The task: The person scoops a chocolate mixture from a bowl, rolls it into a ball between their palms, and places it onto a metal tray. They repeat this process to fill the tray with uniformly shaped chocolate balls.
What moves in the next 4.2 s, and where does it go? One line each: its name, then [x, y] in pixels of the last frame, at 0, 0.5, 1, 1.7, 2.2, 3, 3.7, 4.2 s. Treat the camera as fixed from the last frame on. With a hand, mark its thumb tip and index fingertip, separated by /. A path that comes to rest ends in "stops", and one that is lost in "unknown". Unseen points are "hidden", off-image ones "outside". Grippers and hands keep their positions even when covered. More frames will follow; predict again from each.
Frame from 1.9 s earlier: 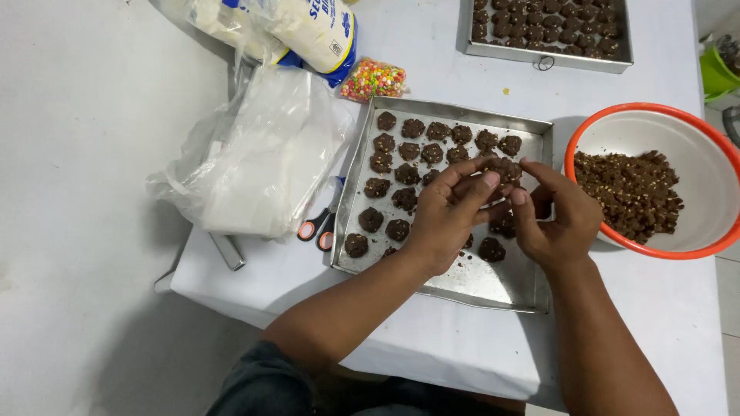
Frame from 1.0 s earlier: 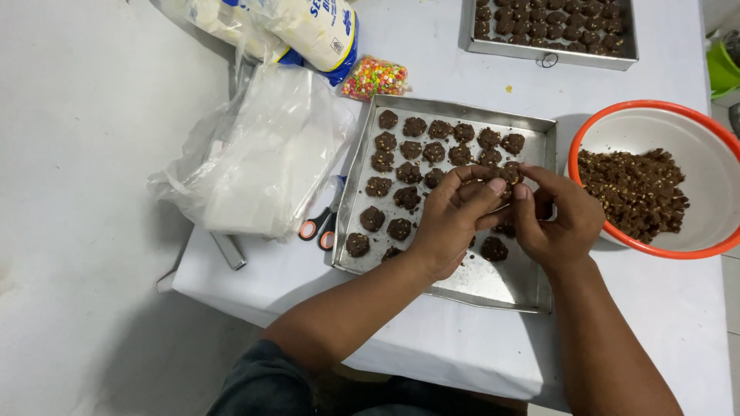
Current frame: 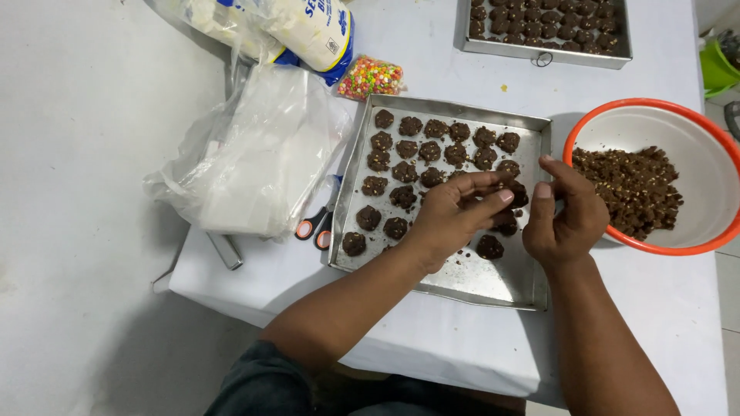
chocolate dough ball with nut bits: [504, 188] [499, 180] [500, 168] [500, 168] [502, 170] [505, 170] [495, 165] [507, 186]
left hand: [506, 195]/[507, 177] [493, 177]/[487, 156] [488, 177]/[475, 149] [492, 178]/[485, 149] [484, 176]/[487, 150] [488, 180]/[489, 153] [493, 177]/[484, 145] [504, 205]/[511, 164]
right hand: [548, 186]/[550, 162] [555, 189]/[540, 158] [504, 188]/[520, 154] [512, 186]/[515, 158] [509, 186]/[518, 153] [502, 186]/[516, 156] [526, 191]/[523, 155] [622, 181]/[628, 157]

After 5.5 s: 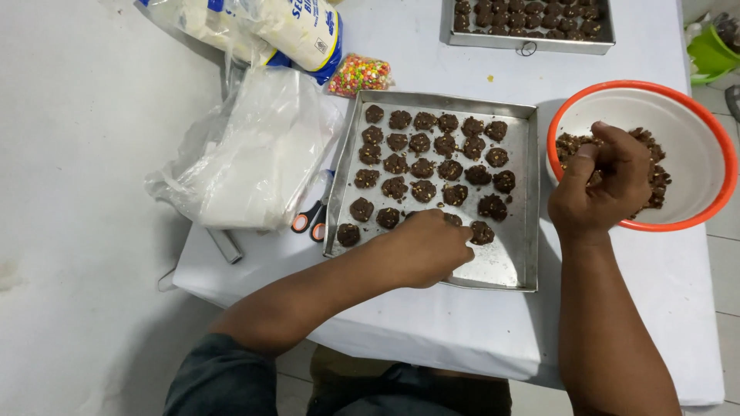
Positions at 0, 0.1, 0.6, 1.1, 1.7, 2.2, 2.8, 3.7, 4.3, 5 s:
left hand: [446, 266]/[446, 262] [431, 254]/[445, 262] [433, 253]/[444, 264] [453, 267]/[457, 252] [461, 232]/[480, 228] [400, 135]/[404, 126] [404, 145]/[411, 134] [417, 156]/[422, 148] stops
right hand: [597, 150]/[598, 132] [598, 151]/[596, 132] [593, 156]/[593, 134] [590, 154]/[589, 138] [569, 145]/[565, 129] [576, 145]/[578, 125] [510, 156]/[499, 149] [536, 206]/[516, 195] [483, 202]/[483, 193] [446, 211]/[448, 201]

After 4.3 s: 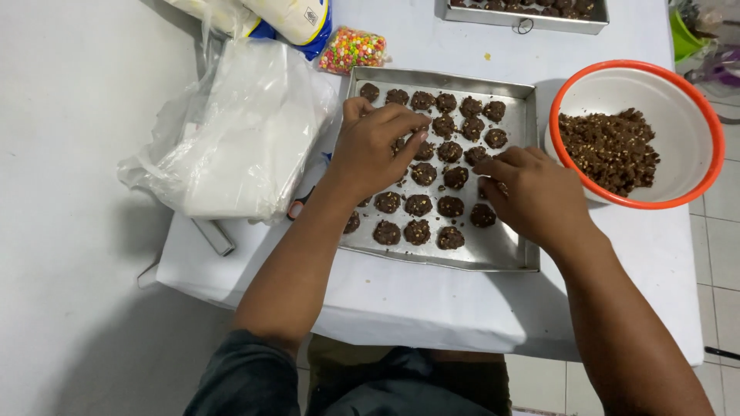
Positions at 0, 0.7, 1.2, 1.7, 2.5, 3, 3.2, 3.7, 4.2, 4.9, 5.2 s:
right hand: [486, 181]/[485, 172] [446, 192]/[448, 181] [476, 176]/[479, 168] [463, 183]/[466, 175] [470, 155]/[472, 143] [615, 96]/[623, 83] [615, 147]/[635, 121] [609, 165]/[613, 154] [602, 175]/[614, 161] [610, 160]/[615, 143] [608, 170]/[613, 153]

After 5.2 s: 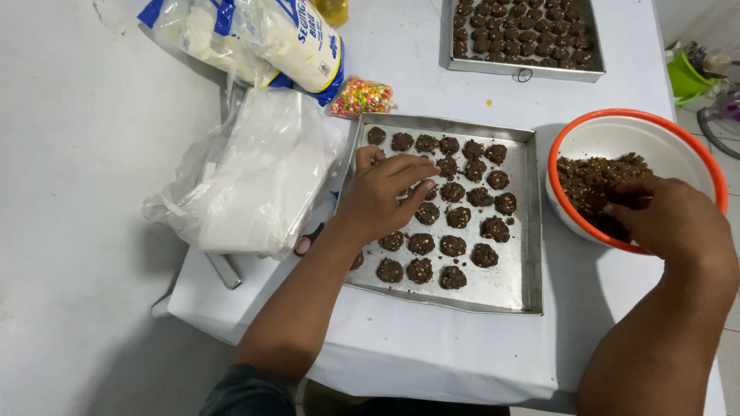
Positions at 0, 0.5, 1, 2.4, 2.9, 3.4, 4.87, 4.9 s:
right hand: [612, 212]/[618, 195] [602, 208]/[618, 194] [600, 201]/[618, 187] [631, 210]/[630, 188] [618, 218]/[618, 172] [614, 199]/[614, 179] [609, 196]/[613, 178] [609, 195]/[613, 177]

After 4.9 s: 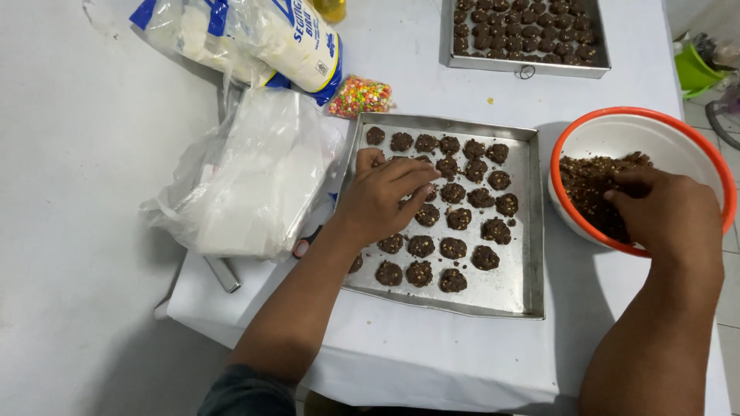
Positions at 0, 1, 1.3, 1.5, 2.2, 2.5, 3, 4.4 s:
right hand: [614, 195]/[618, 177] [606, 189]/[614, 163] [603, 185]/[608, 185] [611, 192]/[612, 178] [611, 207]/[615, 195] [613, 196]/[612, 195] [612, 205]/[613, 195] [611, 206]/[618, 192]

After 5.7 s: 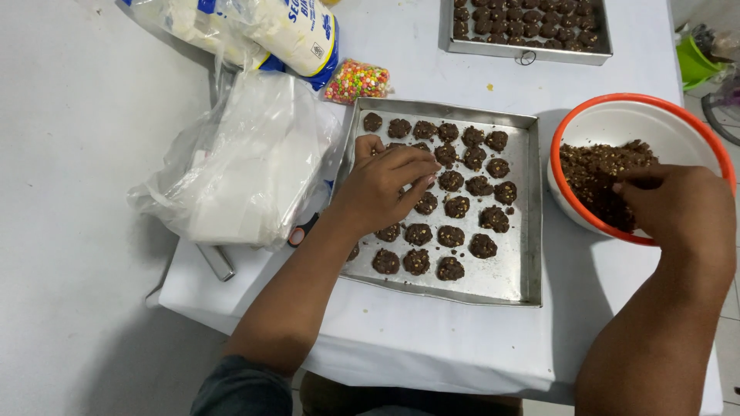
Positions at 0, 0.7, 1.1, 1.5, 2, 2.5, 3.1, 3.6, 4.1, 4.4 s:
chocolate dough ball with nut bits: hidden [658, 146] [656, 145] [626, 142] hidden hidden hidden [397, 329] [402, 332] [405, 340]
left hand: [430, 175]/[438, 172] [430, 175]/[439, 170] [430, 173]/[439, 170] [434, 164]/[448, 140] [404, 208]/[439, 189] [396, 230]/[431, 226] [398, 250]/[436, 245] [395, 281]/[433, 289] [403, 285]/[440, 290] [408, 287]/[451, 293]
right hand: [623, 188]/[624, 181] [666, 137]/[665, 130] [671, 133]/[663, 131] [638, 134]/[629, 131] [421, 253]/[413, 240] [398, 314]/[399, 268] [389, 366]/[395, 302] [410, 367]/[406, 353] [424, 366]/[411, 349] [415, 368]/[407, 341]

